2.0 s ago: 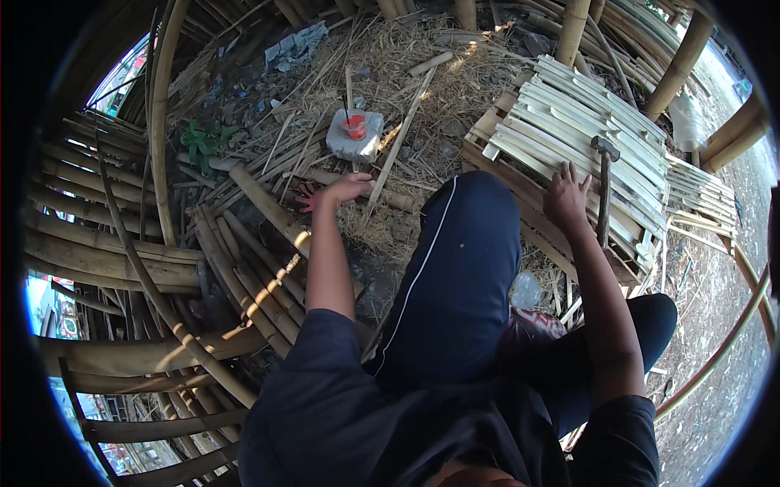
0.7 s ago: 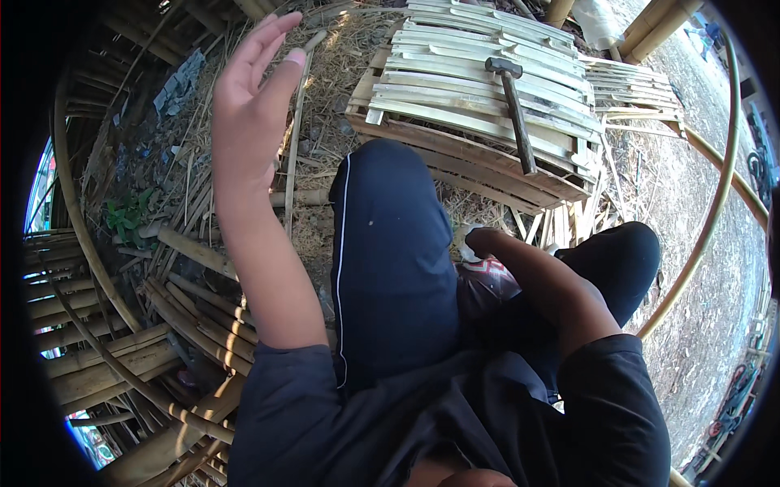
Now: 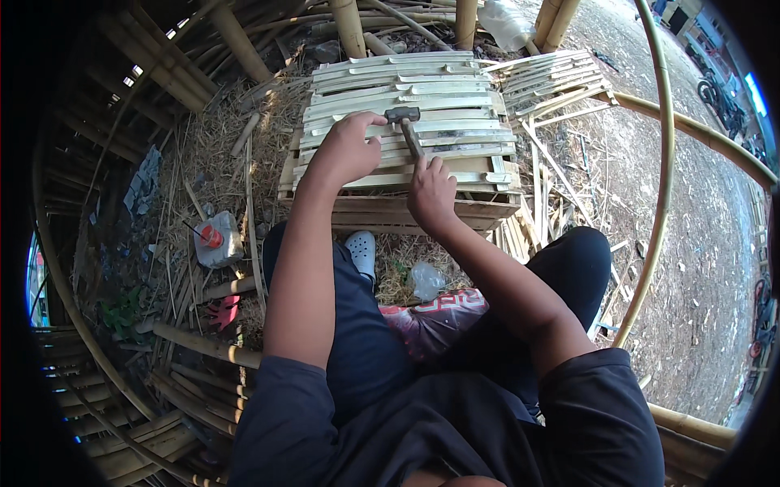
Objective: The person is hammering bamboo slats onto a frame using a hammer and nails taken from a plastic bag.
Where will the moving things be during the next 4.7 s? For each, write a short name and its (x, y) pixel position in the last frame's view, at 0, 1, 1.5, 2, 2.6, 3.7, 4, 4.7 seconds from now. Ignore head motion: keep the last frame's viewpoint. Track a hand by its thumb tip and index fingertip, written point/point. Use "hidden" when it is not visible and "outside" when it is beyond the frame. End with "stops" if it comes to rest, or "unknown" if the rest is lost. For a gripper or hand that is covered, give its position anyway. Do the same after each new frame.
hammer with wooden handle: (411, 139) (572, 86) (587, 148) (592, 151) (541, 140) (504, 141) (503, 137) (517, 138)
bamboo slat panel: (402, 119) (402, 119) (402, 119) (402, 119) (378, 116) (386, 121) (385, 116) (403, 121)
left hand: (376, 140)/(380, 123) (470, 164)/(478, 145) (472, 188)/(476, 153) (468, 181)/(475, 158) (291, 145)/(272, 146) (301, 127)/(284, 143) (299, 127)/(282, 146) (311, 144)/(293, 150)
right hand: (420, 175)/(424, 167) (561, 139)/(570, 156) (578, 182)/(582, 192) (578, 182)/(586, 191) (522, 159)/(547, 183) (489, 166)/(493, 176) (489, 162)/(493, 171) (499, 151)/(499, 161)

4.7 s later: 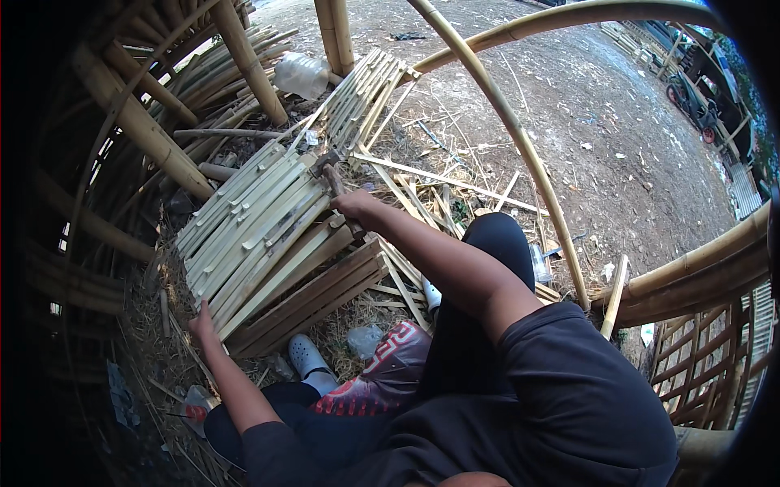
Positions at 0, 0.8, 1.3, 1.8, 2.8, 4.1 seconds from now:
hammer with wooden handle: (338, 185) (339, 192) (342, 192) (372, 176) (381, 189) (346, 204)
bamboo slat panel: (262, 229) (259, 234) (258, 240) (253, 248) stops
left hand: (207, 298)/(200, 310) (201, 304)/(203, 318) (201, 305)/(190, 317) (342, 260)/(314, 220) (328, 242)/(315, 223) (311, 229)/(306, 227)
right hand: (332, 206)/(341, 212) (333, 213)/(347, 222) (339, 211)/(353, 219) (372, 198)/(385, 206) (385, 214)/(399, 226) (368, 221)/(385, 218)

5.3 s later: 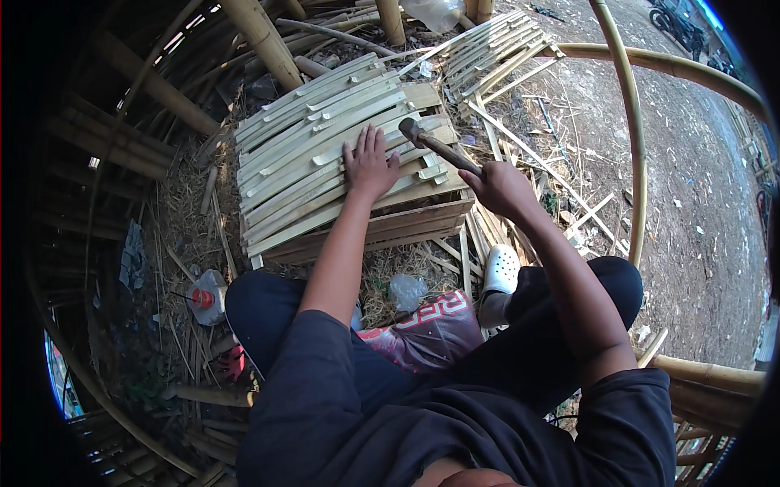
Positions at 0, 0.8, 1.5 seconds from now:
hammer with wooden handle: (446, 152) (435, 134) (446, 148)

